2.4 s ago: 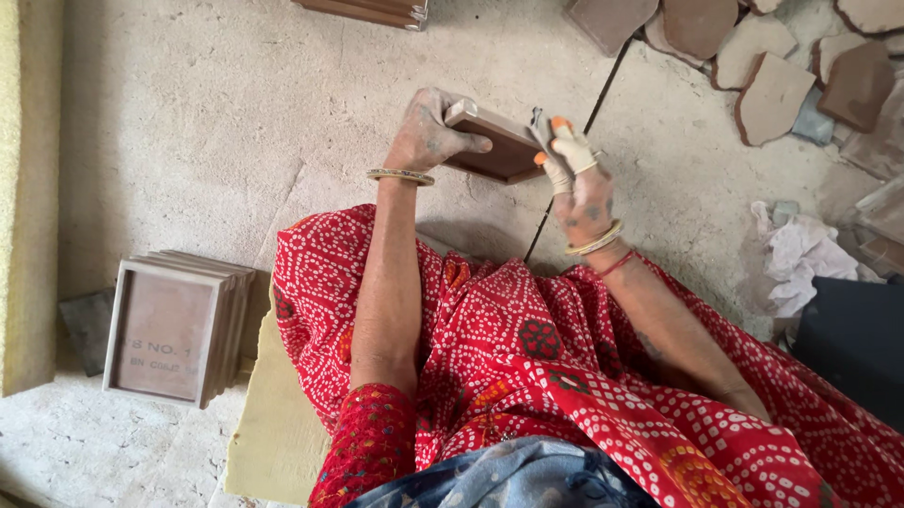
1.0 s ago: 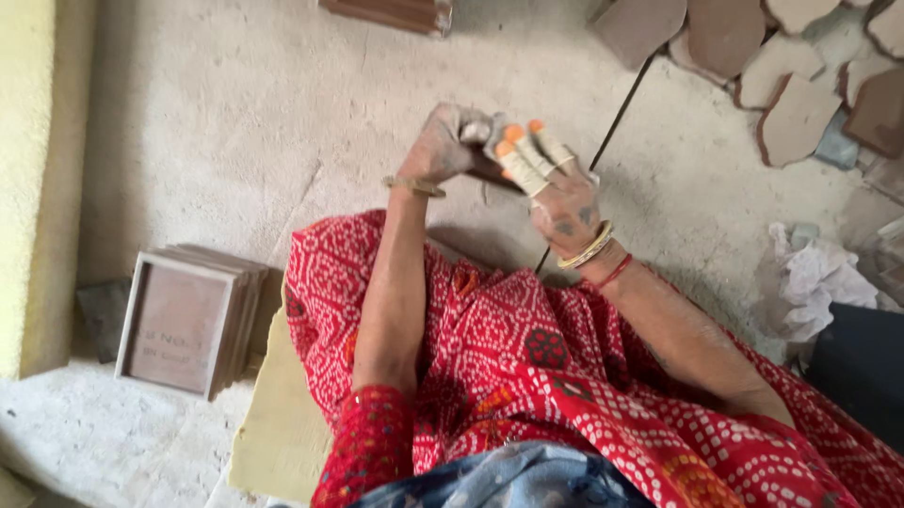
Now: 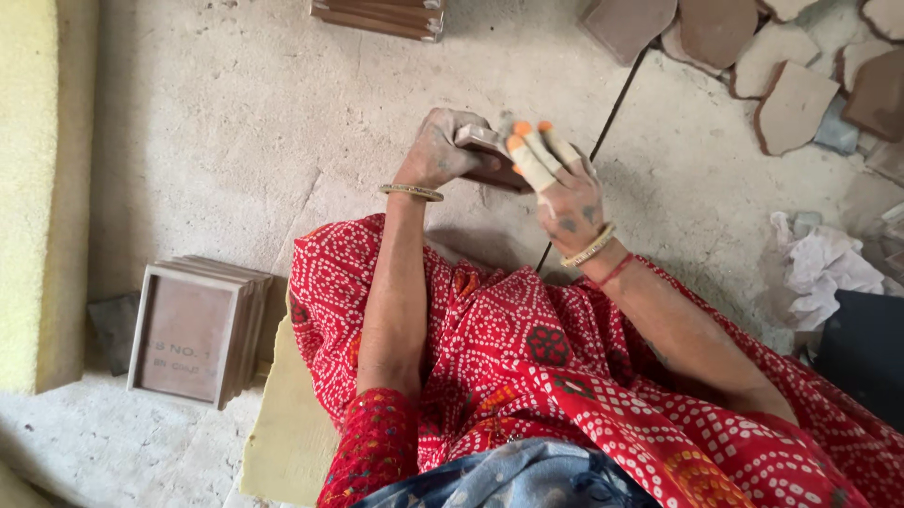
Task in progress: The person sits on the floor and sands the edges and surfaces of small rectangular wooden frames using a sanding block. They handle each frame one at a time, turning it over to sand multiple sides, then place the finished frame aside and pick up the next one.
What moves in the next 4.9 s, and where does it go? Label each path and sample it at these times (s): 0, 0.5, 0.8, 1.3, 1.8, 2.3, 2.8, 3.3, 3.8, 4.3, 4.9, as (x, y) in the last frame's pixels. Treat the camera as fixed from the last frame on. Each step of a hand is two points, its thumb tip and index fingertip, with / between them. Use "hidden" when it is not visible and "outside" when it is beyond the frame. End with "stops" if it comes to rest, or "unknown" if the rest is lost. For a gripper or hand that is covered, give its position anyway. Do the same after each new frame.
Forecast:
brown rectangular wooden frame: (501, 159) (511, 164) (513, 159) (522, 164) (510, 167) (554, 144) (559, 182) (558, 188) (556, 188) (549, 178) (557, 169)
small grey sanding block: (510, 133) (495, 126) (582, 143) (586, 133) (560, 124) (631, 113) (582, 109) (599, 114) (578, 127) (553, 137) (600, 90)
left hand: (498, 167)/(495, 148) (498, 163)/(492, 139) (500, 158)/(493, 137) (508, 168)/(494, 146) (500, 171)/(494, 155) (535, 164)/(534, 141) (536, 235)/(544, 178) (534, 246)/(550, 183) (534, 241)/(548, 180) (524, 232)/(533, 186) (523, 226)/(533, 185)
right hand: (543, 173)/(518, 141) (516, 163)/(503, 134) (593, 185)/(582, 155) (587, 175)/(586, 153) (555, 171)/(565, 151) (630, 163)/(627, 146) (596, 165)/(587, 142) (595, 175)/(596, 147) (591, 182)/(591, 161) (584, 191)/(580, 172) (601, 161)/(605, 144)

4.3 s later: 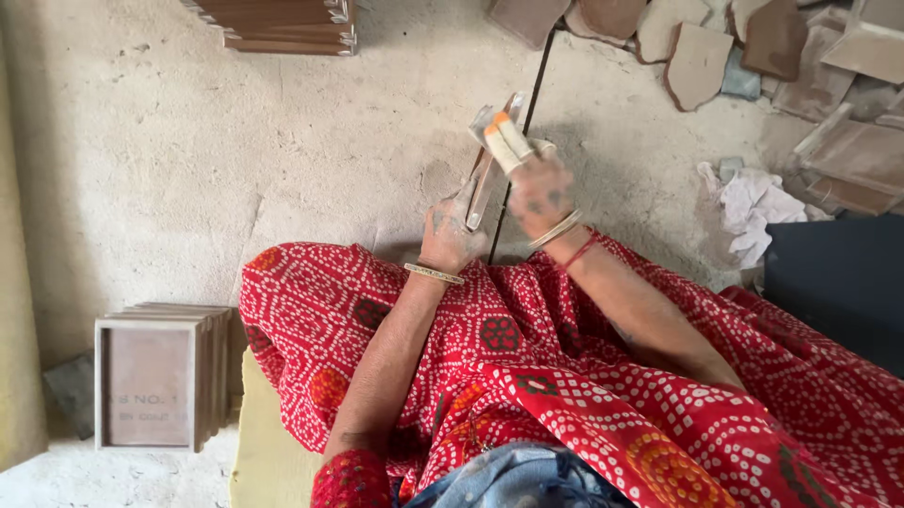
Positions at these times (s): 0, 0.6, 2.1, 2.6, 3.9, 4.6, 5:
brown rectangular wooden frame: (489, 167) (494, 156) (477, 167) (461, 168) stops
small grey sanding block: (487, 127) (525, 76) (452, 138) (565, 117) (452, 150) (449, 141) (414, 137)
left hand: (475, 222)/(476, 177) (472, 217)/(474, 176) (469, 181)/(472, 166) (440, 171)/(439, 152) (453, 157)/(450, 155) (461, 168)/(452, 148) (458, 151)/(455, 139)
right hand: (527, 174)/(519, 157) (539, 143)/(540, 127) (500, 202)/(493, 173) (576, 147)/(569, 125) (490, 194)/(476, 159) (477, 172)/(467, 143) (457, 182)/(438, 159)

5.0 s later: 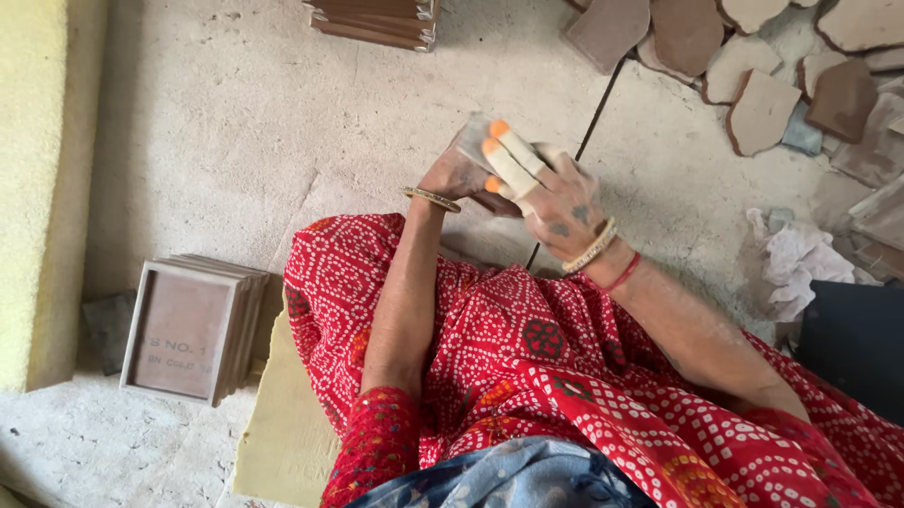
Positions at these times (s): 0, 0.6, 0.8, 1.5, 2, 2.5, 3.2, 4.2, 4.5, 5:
brown rectangular wooden frame: (506, 183) (510, 182) (510, 180) (512, 179) (522, 171) (526, 140) (529, 147) (507, 156) (513, 176) (492, 135)
small grey sanding block: (480, 140) (503, 143) (488, 116) (504, 128) (583, 161) (532, 128) (515, 125) (542, 141) (500, 144) (624, 168)
left hand: (511, 162)/(511, 151) (511, 165)/(508, 157) (517, 161)/(510, 137) (520, 151)/(516, 154) (517, 170)/(497, 156) (520, 142)/(514, 141) (517, 159)/(518, 142) (511, 157)/(509, 140) (526, 180)/(514, 165) (485, 132)/(478, 118)
right hand: (513, 189)/(500, 163) (525, 191)/(517, 158) (515, 180)/(512, 144) (524, 180)/(516, 142) (607, 200)/(600, 171) (548, 172)/(545, 145) (541, 174)/(544, 142) (569, 177)/(564, 153) (524, 186)/(518, 161) (635, 189)/(634, 163)

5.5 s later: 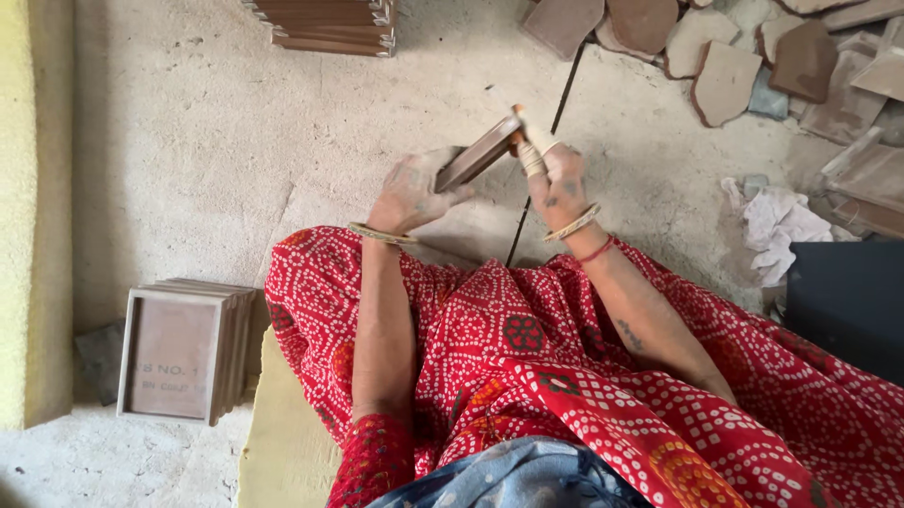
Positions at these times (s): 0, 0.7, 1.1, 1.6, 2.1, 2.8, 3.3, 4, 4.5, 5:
brown rectangular wooden frame: (479, 154) (472, 172) (470, 170) (472, 186) (478, 184) (471, 182) (473, 179) (475, 160) (463, 163) (459, 165)
small grey sanding block: (520, 120) (480, 120) (494, 153) (469, 149) (451, 139) (458, 143) (464, 141) (575, 159) (457, 112) (429, 118)
left hand: (475, 190)/(471, 152) (480, 169)/(470, 154) (465, 173)/(460, 156) (473, 156)/(462, 162) (471, 152)/(458, 145) (459, 154)/(451, 152) (453, 152)/(461, 147) (425, 146)/(446, 134) (448, 142)/(457, 139) (468, 149)/(460, 147)
right hand: (523, 145)/(518, 123) (500, 183)/(489, 163) (518, 192)/(511, 169) (485, 202)/(478, 171) (477, 197)/(464, 158) (493, 201)/(487, 179) (485, 207)/(482, 170) (587, 201)/(581, 176) (474, 173)/(470, 140) (457, 178)/(449, 139)

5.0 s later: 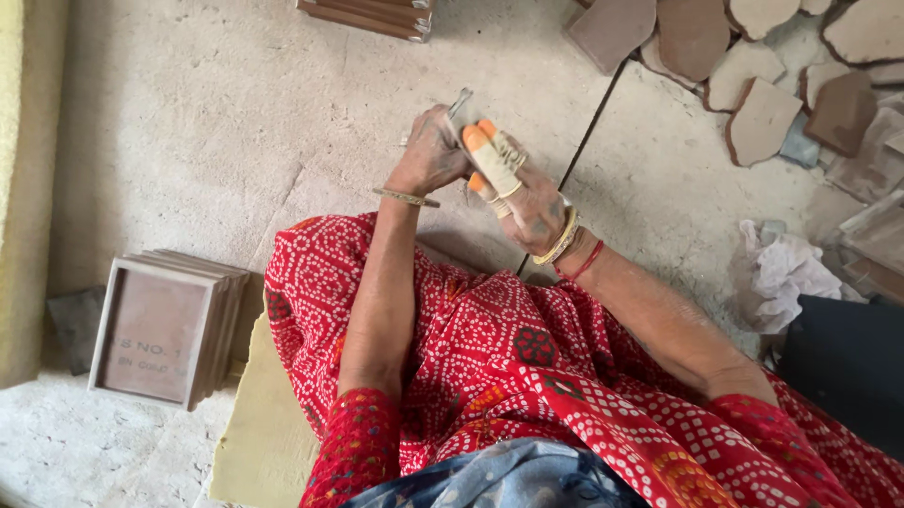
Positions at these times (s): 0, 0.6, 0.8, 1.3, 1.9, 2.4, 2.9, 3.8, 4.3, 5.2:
brown rectangular wooden frame: (480, 167) (484, 174) (489, 172) (487, 171) (479, 163) (491, 167) (496, 139) (528, 176) (556, 181) (563, 184)
small grey sanding block: (462, 117) (459, 127) (481, 124) (491, 121) (532, 150) (446, 110) (610, 161) (533, 160) (558, 165) (578, 127)
left hand: (492, 151)/(485, 148) (480, 146)/(475, 137) (488, 145)/(486, 142) (492, 149)/(480, 145) (443, 150)/(469, 134) (478, 143)/(468, 145) (455, 153)/(460, 121) (549, 234)/(531, 169) (550, 222)/(542, 171) (578, 233)/(564, 161)
right hand: (481, 183)/(482, 143) (471, 197)/(472, 157) (477, 191)/(485, 156) (480, 186)/(491, 147) (553, 192)/(555, 158) (457, 179)/(454, 156) (623, 200)/(630, 168) (561, 214)/(549, 183) (580, 222)/(564, 190) (591, 200)/(587, 177)

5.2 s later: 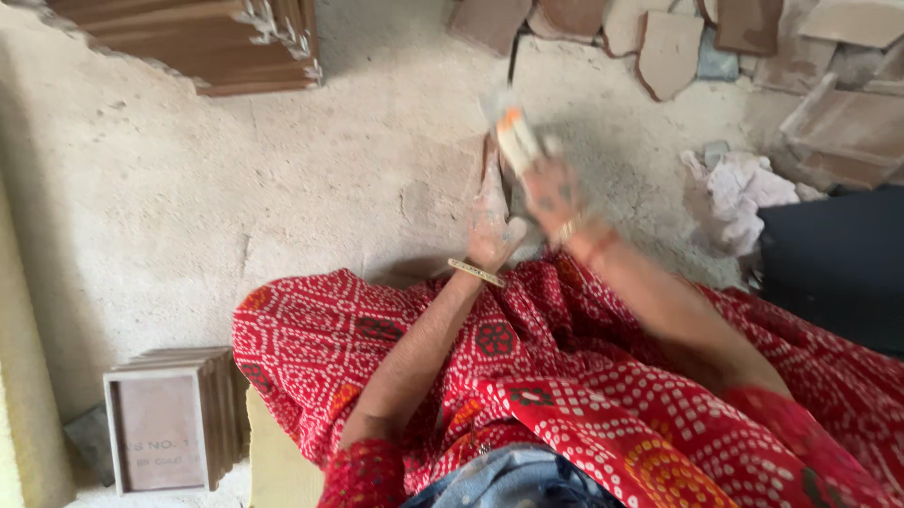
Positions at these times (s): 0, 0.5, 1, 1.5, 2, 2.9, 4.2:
small grey sanding block: (500, 107) (503, 124) (523, 105) (511, 111) (514, 100) (530, 99) (543, 86)
left hand: (527, 212)/(491, 148) (524, 217)/(497, 148) (522, 218)/(504, 150) (524, 223)/(504, 150) (529, 220)/(507, 151) (508, 212)/(496, 148) (519, 218)/(499, 147)
right hand: (536, 173)/(526, 152) (536, 192)/(514, 159) (558, 170)/(547, 143) (536, 187)/(528, 164) (541, 176)/(531, 155) (555, 141)/(557, 105) (547, 130)/(558, 110)

